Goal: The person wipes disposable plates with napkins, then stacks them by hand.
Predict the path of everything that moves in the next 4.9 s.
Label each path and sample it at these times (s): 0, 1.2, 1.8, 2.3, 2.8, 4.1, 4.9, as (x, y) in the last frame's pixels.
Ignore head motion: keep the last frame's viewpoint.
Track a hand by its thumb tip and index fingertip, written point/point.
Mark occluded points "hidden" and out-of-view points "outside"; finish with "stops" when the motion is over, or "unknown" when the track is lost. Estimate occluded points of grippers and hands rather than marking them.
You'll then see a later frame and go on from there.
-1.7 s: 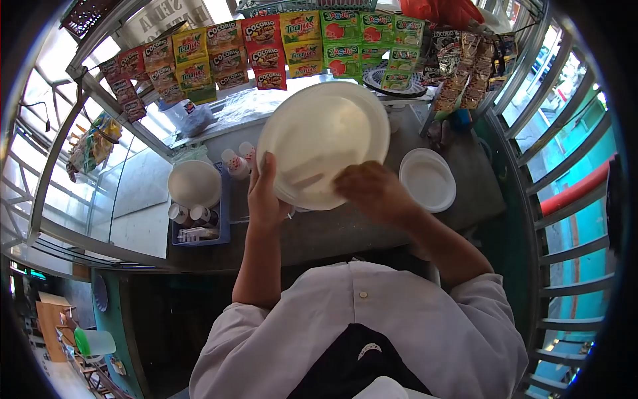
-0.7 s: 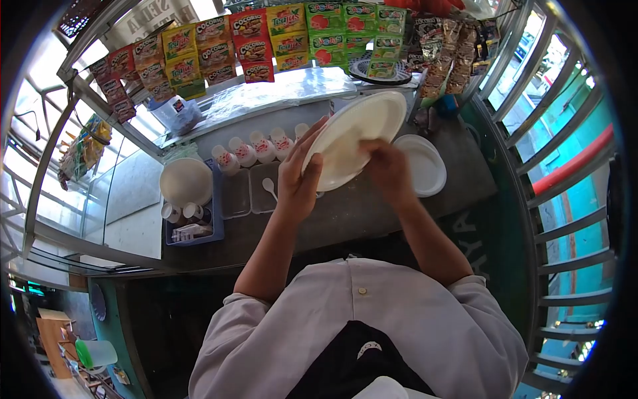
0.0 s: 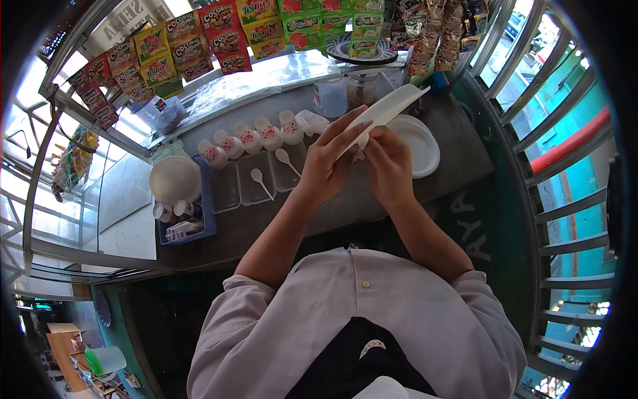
white disposable plate: (379, 115) (354, 114) (327, 110) (340, 112) (305, 105) (314, 105) (312, 98)
crumpled white napkin: (361, 143) (336, 140) (345, 97) (350, 111) (314, 144) (317, 145) (324, 153)
left hand: (356, 142)/(371, 120) (319, 141)/(319, 113) (283, 133)/(293, 101) (315, 133)/(313, 103) (248, 121)/(256, 94) (275, 117)/(275, 94) (311, 148)/(314, 100)
right hand: (361, 143)/(357, 133) (328, 145)/(321, 125) (363, 114)/(348, 101) (352, 109)/(342, 103) (337, 164)/(321, 153) (327, 154)/(316, 141) (317, 120)/(308, 119)

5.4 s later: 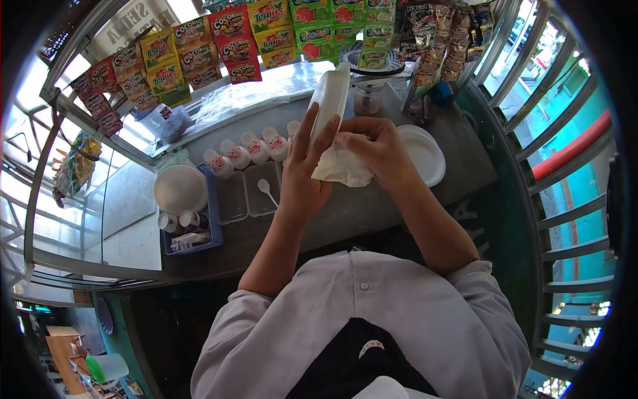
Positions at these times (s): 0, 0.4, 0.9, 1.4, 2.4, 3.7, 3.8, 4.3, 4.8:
white disposable plate: (332, 112) (333, 110) (326, 109) (353, 129) (377, 132) (427, 165) stops
white disposable plate: hidden hidden hidden hidden (303, 134) (356, 139) (347, 134) (350, 134) (348, 149)
crumpled white napkin: (342, 168) (344, 168) (347, 170) (370, 169) (410, 164) (326, 126) (312, 154) (346, 109) (317, 149)
left hand: (334, 161)/(338, 117) (339, 160)/(338, 115) (340, 166)/(341, 119) (354, 174)/(329, 121) (261, 138)/(263, 122) (308, 135)/(316, 123) (293, 132)/(304, 119) (303, 133)/(306, 108) (288, 154)/(314, 133)
right hand: (339, 137)/(330, 134) (340, 137)/(331, 135) (344, 140)/(336, 135) (362, 137)/(352, 131) (413, 165)/(411, 161) (342, 135)/(329, 118) (327, 167)/(312, 155) (347, 126)/(339, 111) (329, 170)/(309, 159)

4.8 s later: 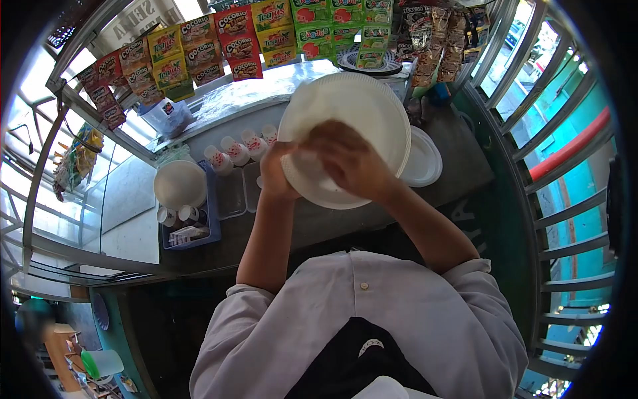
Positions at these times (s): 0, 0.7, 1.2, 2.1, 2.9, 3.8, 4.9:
white disposable plate: (344, 141) (345, 159) (331, 127) (329, 122) (367, 114) (345, 111) (353, 103)
crumpled white napkin: (314, 140) (297, 156) (334, 127) (356, 132) (385, 120) (366, 109) (350, 109)
left hand: (287, 144)/(312, 125) (267, 150)/(301, 133) (290, 144)/(301, 100) (281, 113)/(296, 97) (338, 126)/(350, 103) (319, 132)/(332, 105) (327, 125)/(336, 101)
right hand: (325, 160)/(307, 148) (317, 193)/(301, 184) (348, 142)/(343, 111) (364, 157)/(350, 153) (390, 123)/(380, 107) (358, 123)/(361, 94) (359, 122)/(349, 106)

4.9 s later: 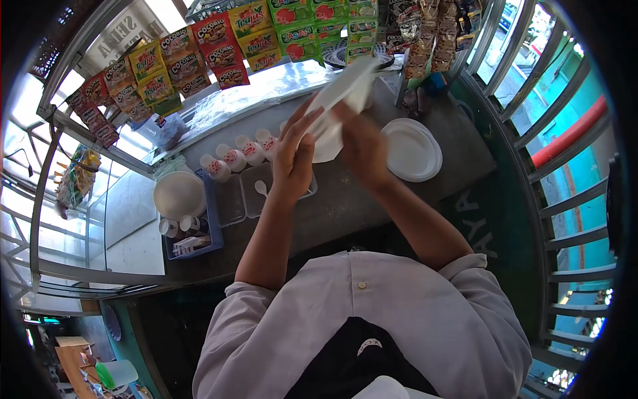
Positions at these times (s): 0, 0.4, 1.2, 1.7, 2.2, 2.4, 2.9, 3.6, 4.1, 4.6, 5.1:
white disposable plate: (337, 108) (343, 109) (351, 113) (352, 111) (374, 111) (341, 88) (335, 91) (345, 93) (318, 109) (339, 112) (340, 115)
crumpled white napkin: (337, 113) (352, 97) (385, 106) (392, 104) (328, 175) (323, 176) (378, 57) (309, 123) (344, 134) (353, 89) (371, 100)
left hand: (311, 133)/(319, 107) (302, 133)/(301, 102) (322, 143)/(324, 115) (307, 138)/(310, 117) (333, 148)/(333, 121) (293, 133)/(294, 109) (297, 131)/(293, 100) (295, 133)/(310, 118) (283, 135)/(282, 105) (297, 127)/(299, 102) (309, 149)/(308, 111)
right hand: (348, 125)/(335, 109) (354, 112)/(349, 90) (390, 102)/(388, 89) (406, 101)/(402, 87) (337, 135)/(338, 126) (311, 166)/(304, 146) (382, 74)/(372, 59) (310, 126)/(302, 115) (347, 120)/(343, 115) (355, 96)/(347, 87) (371, 101)/(363, 96)

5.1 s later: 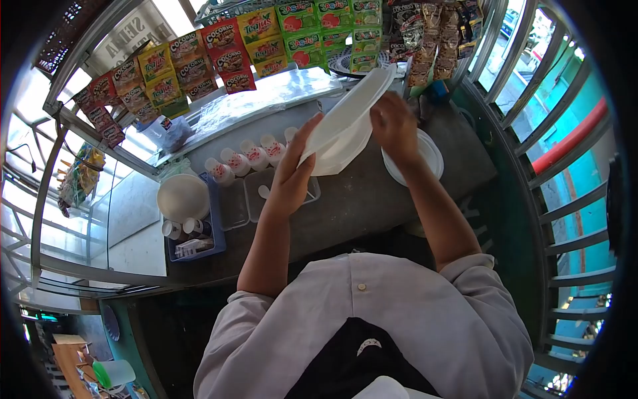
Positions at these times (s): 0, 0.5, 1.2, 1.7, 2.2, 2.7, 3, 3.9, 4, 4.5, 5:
white disposable plate: (345, 122) (362, 118) (345, 118) (349, 128) (370, 120) (370, 147) (376, 134) (413, 153) (411, 156) (415, 155) (432, 150)
stack of white disposable plates: hidden hidden hidden hidden hidden hidden hidden (510, 135) (510, 135) (510, 126) (548, 111)
crumpled white napkin: (375, 108) (378, 111) (398, 131) (430, 141) hidden hidden hidden (451, 170) (451, 177) hidden hidden
left hand: (315, 154)/(314, 117) (322, 140)/(323, 109) (313, 136)/(311, 114) (286, 130)/(296, 119) (305, 125)/(306, 114) (296, 147)/(307, 129) (301, 154)/(299, 145) (388, 142)/(376, 145) (384, 156)/(368, 151) (401, 155)/(383, 135) (410, 141)/(404, 128)
right hand: (375, 108)/(367, 104) (384, 118)/(383, 112) (403, 137)/(398, 134) (434, 122)/(426, 120) (421, 128)/(423, 128) (414, 163)/(419, 158) (418, 147)/(426, 145) (437, 142)/(439, 151) (436, 149)/(438, 157) (433, 155)/(439, 149) (452, 146)/(455, 137)

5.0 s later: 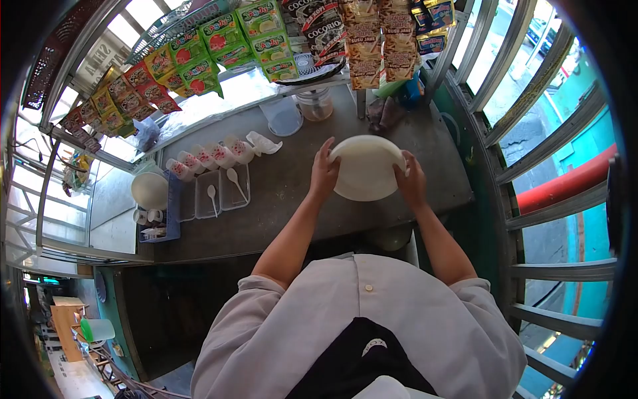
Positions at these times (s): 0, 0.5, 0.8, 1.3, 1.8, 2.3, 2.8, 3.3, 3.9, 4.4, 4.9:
stack of white disposable plates: (366, 169) (354, 155) (325, 168) (129, 215) (98, 248) (76, 249) (91, 251) (137, 218) (209, 204) (239, 193) (239, 160)
crumpled white napkin: hidden hidden hidden (347, 150) (224, 192) (256, 217) (206, 204) (214, 181) (244, 176) (268, 163) (261, 197)
left hand: (337, 156)/(332, 140) (345, 161)/(345, 152) (343, 176)/(344, 167) (247, 201)/(242, 190) (179, 222)/(172, 233) (163, 199)/(178, 190) (187, 186)/(204, 179) (205, 185)/(217, 169) (229, 187)/(244, 173) (246, 176)/(261, 163) (222, 174)/(235, 159)
right hand: (395, 164)/(404, 153) (404, 175)/(408, 172) (401, 180)/(405, 179) (328, 148)/(327, 135) (217, 195)/(212, 190) (247, 178)/(241, 179) (209, 226)/(194, 213) (222, 213)/(218, 175) (248, 191)/(235, 156) (277, 188)/(259, 154) (284, 223)/(258, 204)

